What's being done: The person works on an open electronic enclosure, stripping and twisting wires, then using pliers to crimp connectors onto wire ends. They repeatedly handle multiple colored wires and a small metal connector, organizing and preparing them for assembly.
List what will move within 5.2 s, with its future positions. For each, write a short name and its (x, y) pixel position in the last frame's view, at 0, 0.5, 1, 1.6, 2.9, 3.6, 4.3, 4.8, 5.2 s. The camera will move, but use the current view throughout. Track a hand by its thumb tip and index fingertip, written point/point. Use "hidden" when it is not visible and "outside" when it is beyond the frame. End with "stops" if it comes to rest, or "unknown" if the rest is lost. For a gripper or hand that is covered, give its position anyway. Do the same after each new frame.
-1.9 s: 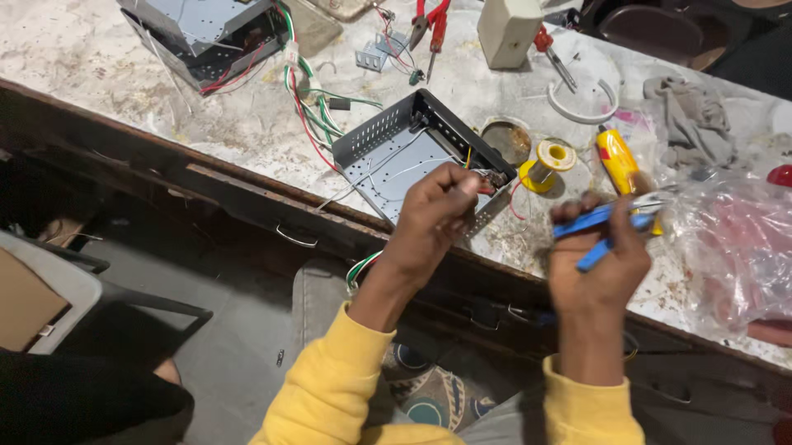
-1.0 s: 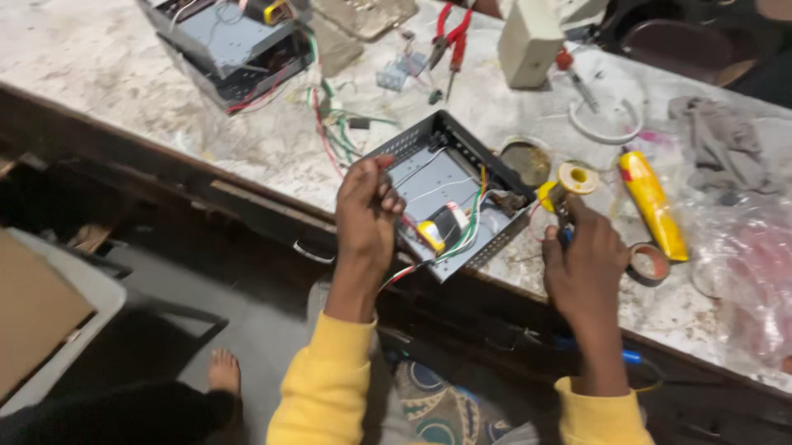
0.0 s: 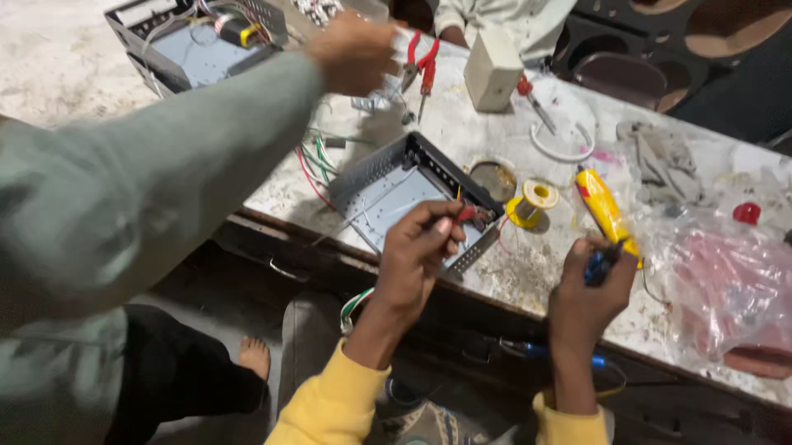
blue-handled wire cutter: (601, 263) (515, 253) (512, 256) (543, 258) (530, 253) (507, 278) (498, 282) (486, 275) (490, 255)
thin red wire leads: (465, 215) (478, 232) (471, 241) (477, 250) (476, 249) (481, 250) (475, 259) (452, 270) (452, 244)
left hand: (446, 225)/(460, 212) (468, 240)/(470, 231) (465, 246)/(468, 244) (451, 231)/(456, 229) (461, 253)/(467, 244) (462, 256)/(470, 244) (465, 267)/(460, 257) (471, 254)/(442, 268) (464, 249)/(455, 243)
right hand: (575, 243)/(588, 243) (483, 246)/(488, 229) (485, 246)/(491, 237) (507, 252)/(507, 245) (496, 252)/(491, 244) (488, 277)/(494, 248) (476, 287)/(480, 268) (472, 278)/(472, 248) (474, 259)/(477, 240)

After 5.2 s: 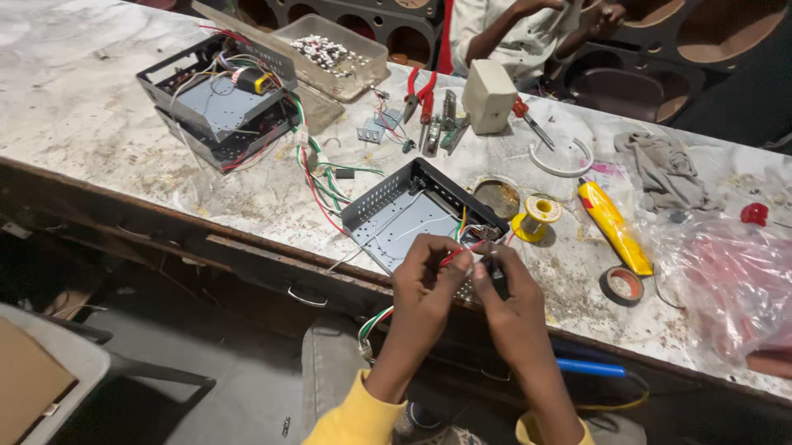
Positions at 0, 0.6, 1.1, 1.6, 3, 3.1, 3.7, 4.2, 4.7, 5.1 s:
blue-handled wire cutter: (493, 267) (485, 279) (490, 302) (484, 279) (508, 290) (517, 294) (525, 291) (507, 285) (500, 296) (500, 303)
thin red wire leads: (455, 257) (449, 261) (438, 293) (438, 295) (468, 268) (477, 276) (483, 276) (480, 267) (480, 273) (485, 281)
left hand: (467, 261)/(458, 256) (458, 260)/(461, 254) (475, 278)/(452, 290) (467, 269)/(452, 279) (456, 277)/(453, 268) (463, 279)/(460, 274) (468, 280)/(473, 271) (464, 274)/(469, 272) (467, 279)/(473, 271) (468, 283)/(472, 273)
right hand: (477, 271)/(480, 253) (470, 283)/(475, 263) (474, 313)/(471, 278) (468, 284)/(466, 266) (486, 287)/(492, 264) (486, 286)/(495, 270) (503, 284)/(511, 268) (488, 285)/(499, 264) (486, 293)/(493, 266) (485, 301)/(490, 282)

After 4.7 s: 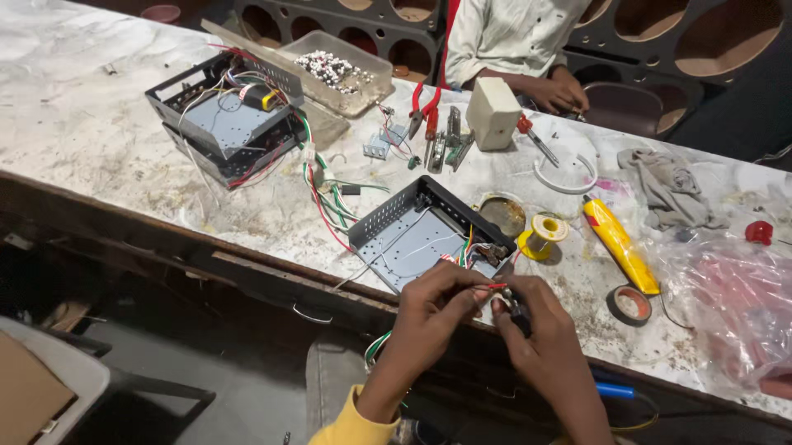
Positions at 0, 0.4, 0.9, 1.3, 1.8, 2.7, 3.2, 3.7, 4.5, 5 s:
blue-handled wire cutter: (515, 311) (514, 318) (505, 314) (484, 306) (543, 271) (550, 275) stops
thin red wire leads: (493, 287) (497, 295) (479, 300) (464, 285) (470, 274) (482, 285) (479, 294) (481, 295) (487, 307) (487, 307)
left hand: (480, 293)/(486, 286) (481, 298)/(486, 287) (494, 304)/(461, 306) (475, 284)/(452, 302) (467, 287)/(468, 273) (469, 293)/(476, 284) (468, 287)/(476, 274) (465, 289)/(470, 257) (464, 313)/(481, 299) (469, 310)/(478, 298)
right hand: (498, 306)/(505, 280) (497, 315)/(501, 295) (498, 330)/(488, 290) (469, 312)/(468, 281) (518, 266)/(555, 249) (500, 288)/(498, 276) (503, 299)/(491, 283) (496, 300)/(498, 289) (502, 311)/(498, 316) (495, 319)/(505, 308)

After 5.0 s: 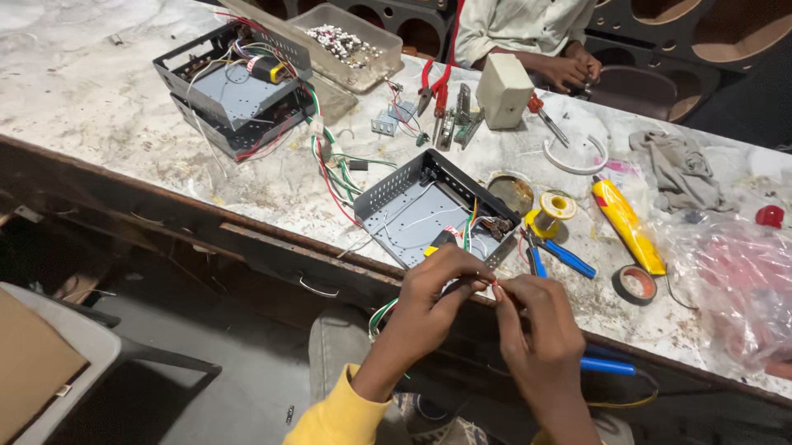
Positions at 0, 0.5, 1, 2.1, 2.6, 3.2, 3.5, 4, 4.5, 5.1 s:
thin red wire leads: (493, 283) (492, 292) (493, 297) (508, 281) (509, 253) (517, 261) (513, 261) (518, 264) stops
left hand: (474, 285)/(484, 274) (467, 294)/(487, 282) (474, 300)/(492, 287) (492, 281)/(502, 270) (496, 257)/(502, 246) (502, 260)/(510, 247) (505, 259)/(511, 250) (505, 265)/(509, 256) stops
right hand: (500, 295)/(510, 284) (501, 305)/(509, 296) (496, 310)/(496, 301) (516, 294)/(518, 289) (520, 262)/(514, 259) (529, 267)/(512, 272) (530, 271)/(532, 267) (526, 278)/(533, 264) (531, 275)/(518, 272) (532, 274)/(531, 263)

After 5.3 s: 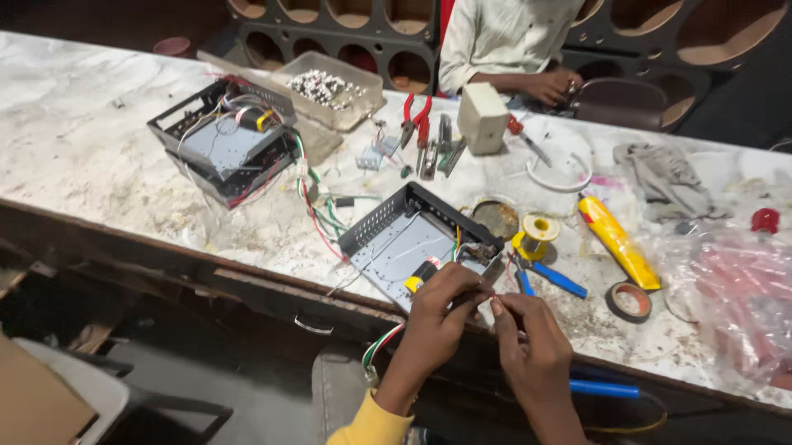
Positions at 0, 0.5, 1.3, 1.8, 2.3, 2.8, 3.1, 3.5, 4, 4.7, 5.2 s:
blue-handled wire cutter: (536, 274) (536, 274) (536, 279) (515, 313) (523, 330) (524, 334) (520, 348) (520, 343) (538, 307) (511, 336) (515, 342)
thin red wire leads: (491, 297) (493, 296) (487, 301) (485, 318) (484, 331) (486, 334) (468, 340) (478, 332) (451, 308) (469, 330) (473, 335)
left hand: (478, 293)/(485, 285) (475, 303)/(477, 288) (470, 283)/(467, 274) (481, 296)/(477, 288) (480, 303)/(485, 291) (480, 309)/(485, 297) (501, 338)/(473, 316) (500, 318)/(474, 326) (488, 305)/(456, 297) (466, 305)/(473, 299) (476, 313)/(475, 310)
right hand: (499, 305)/(503, 299) (526, 306)/(517, 294) (522, 293)/(548, 261) (511, 333)/(508, 295) (502, 338)/(512, 301) (500, 346)/(511, 311) (501, 363)/(505, 326) (498, 351)/(499, 321) (511, 305)/(532, 279) (487, 339)/(496, 299) (493, 348)/(502, 316)

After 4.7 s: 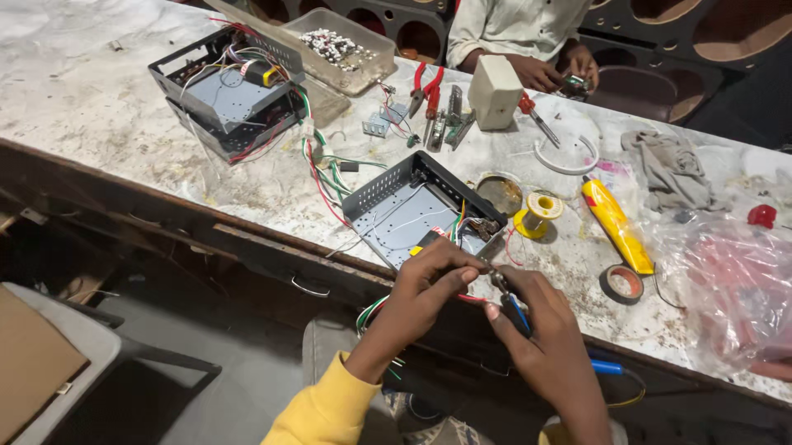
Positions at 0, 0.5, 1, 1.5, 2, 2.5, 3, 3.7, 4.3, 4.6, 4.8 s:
blue-handled wire cutter: (515, 305) (516, 313) (503, 310) (527, 284) (579, 271) (554, 280) (556, 271) (498, 283) (505, 291) (491, 293) (490, 291)
thin red wire leads: (471, 299) (476, 304) (450, 295) (443, 289) (459, 286) (462, 285) (456, 279) (455, 281) (456, 285) (449, 297) (446, 296)
left hand: (470, 274)/(477, 269) (480, 282)/(480, 279) (488, 296)/(457, 294) (490, 279)/(459, 282) (459, 280)/(475, 232) (476, 280)/(481, 265) (478, 279)/(471, 264) (468, 276)/(473, 264) (476, 277)/(477, 264) (482, 290)/(458, 283) (483, 284)/(453, 284)
right hand: (490, 308)/(501, 270) (494, 319)/(505, 288) (491, 329)/(486, 292) (506, 294)/(534, 249) (522, 274)/(524, 255) (521, 268)/(538, 256) (550, 278)/(557, 253) (500, 297)/(502, 270) (502, 297)/(499, 277) (502, 301)/(488, 294) (501, 295)/(486, 287)

